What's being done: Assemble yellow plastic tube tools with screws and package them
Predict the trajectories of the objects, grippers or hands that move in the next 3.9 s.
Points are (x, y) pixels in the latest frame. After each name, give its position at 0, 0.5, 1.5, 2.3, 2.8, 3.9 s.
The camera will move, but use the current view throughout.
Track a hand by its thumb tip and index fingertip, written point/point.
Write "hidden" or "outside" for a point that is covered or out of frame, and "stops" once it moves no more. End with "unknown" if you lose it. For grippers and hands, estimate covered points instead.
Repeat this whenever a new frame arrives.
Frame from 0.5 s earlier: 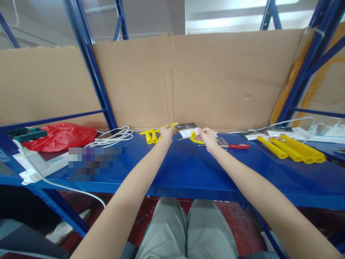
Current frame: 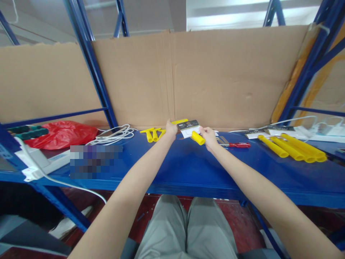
yellow scraper with tube handle: (196, 137) (201, 136) (202, 150) (203, 151) (205, 152) (206, 153)
left hand: (178, 119)/(174, 118) (182, 123)/(182, 118) (187, 131)/(187, 130) (183, 132)/(183, 133) (185, 135)/(184, 132) (180, 132)/(173, 128)
right hand: (198, 126)/(199, 131) (200, 129)/(199, 129) (197, 132)/(196, 130) (194, 134)/(195, 128) (195, 135)/(194, 130) (191, 141)/(187, 134)

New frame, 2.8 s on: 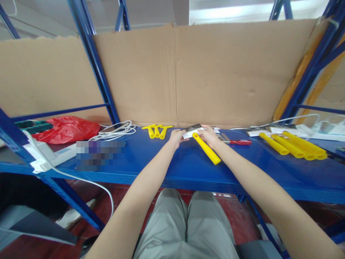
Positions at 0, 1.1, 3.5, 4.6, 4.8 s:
yellow scraper with tube handle: (206, 148) (206, 150) (271, 143) hidden hidden
black and white packaging card: (192, 130) (186, 130) (261, 130) (257, 129) (256, 129)
left hand: (186, 131)/(186, 128) (181, 129)/(175, 124) (182, 130)/(180, 125) (183, 132)/(186, 128) (184, 134)/(189, 131)
right hand: (197, 131)/(196, 126) (193, 138)/(189, 130) (271, 132)/(272, 130) unknown

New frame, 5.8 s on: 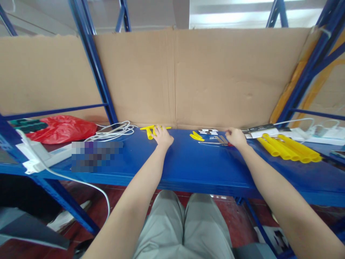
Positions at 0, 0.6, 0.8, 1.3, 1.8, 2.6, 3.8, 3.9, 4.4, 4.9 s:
yellow T-shaped tube handle: (164, 130) (163, 132) (163, 129) (166, 127) (175, 115) (204, 129) (195, 142) (195, 142) (178, 142) (176, 144)
left hand: (170, 137)/(165, 126) (165, 135)/(165, 131) (164, 129)/(161, 126) (161, 128)/(160, 128) (171, 124)/(172, 120) (188, 134)/(191, 127) (196, 145)/(207, 140) (196, 145)/(206, 140) (182, 143)/(189, 136) (181, 144)/(186, 140)
right hand: (228, 132)/(223, 131) (226, 133)/(221, 131) (226, 132)/(222, 131) (226, 132)/(221, 132) (226, 132)/(220, 132) (215, 129)/(212, 129) (208, 134)/(204, 133) (208, 133)/(203, 134) (216, 133)/(215, 136) (224, 131)/(221, 129)

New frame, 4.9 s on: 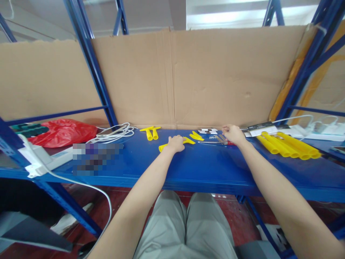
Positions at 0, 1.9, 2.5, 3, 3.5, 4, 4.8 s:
metal scraper blade: hidden hidden (217, 124) (197, 137) (197, 135) (197, 133) (198, 137)
left hand: (181, 144)/(186, 140) (182, 144)/(187, 141) (183, 144)/(188, 136) (189, 142)/(195, 133) (188, 141)/(195, 132) (189, 140)/(196, 135) (191, 142)/(198, 138)

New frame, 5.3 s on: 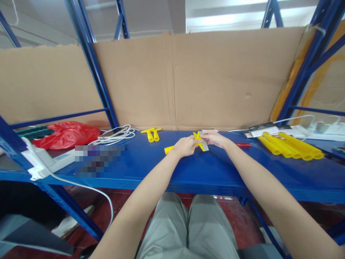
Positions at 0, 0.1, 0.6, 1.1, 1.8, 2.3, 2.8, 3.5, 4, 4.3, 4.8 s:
metal scraper blade: (204, 142) (204, 142) (201, 139) (197, 144) (196, 145) (196, 146) (196, 145) (195, 145) (195, 144) stops
small yellow clamp plate: hidden hidden hidden hidden (197, 135) (197, 135) (196, 135) (195, 135) (200, 125) (202, 124) (203, 123)
left hand: (196, 145)/(202, 141) (197, 144)/(202, 140) (193, 142)/(201, 138) (191, 146)/(196, 142) stops
right hand: (197, 137)/(200, 137) (197, 135)/(200, 136) (196, 131)/(201, 135) (205, 138)/(206, 141) (199, 136)/(200, 138) (198, 137)/(199, 136) (197, 136)/(199, 137) (196, 136)/(197, 138) (202, 127)/(202, 125) (201, 126)/(203, 126) (202, 127)/(205, 126)

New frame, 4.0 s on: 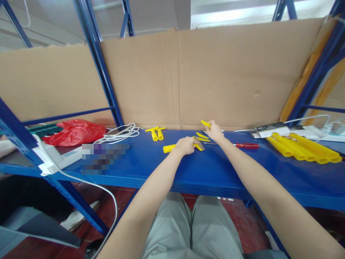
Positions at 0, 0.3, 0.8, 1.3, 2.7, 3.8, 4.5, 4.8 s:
small yellow clamp plate: (205, 124) (208, 123) (208, 123) (208, 122) (205, 134) (200, 140) stops
left hand: (194, 146)/(197, 143) (195, 146)/(199, 142) (195, 144)/(198, 141) (196, 145)/(199, 138) (196, 146)/(196, 131) (196, 146)/(195, 130) (196, 145)/(197, 141) (196, 144)/(197, 140)
right hand: (207, 126)/(207, 124) (206, 125)/(208, 125) (208, 126)/(210, 125) (208, 125)/(211, 125) (204, 131)/(205, 133) (199, 138)/(198, 135) (200, 138)/(200, 134) (200, 137)/(201, 138)

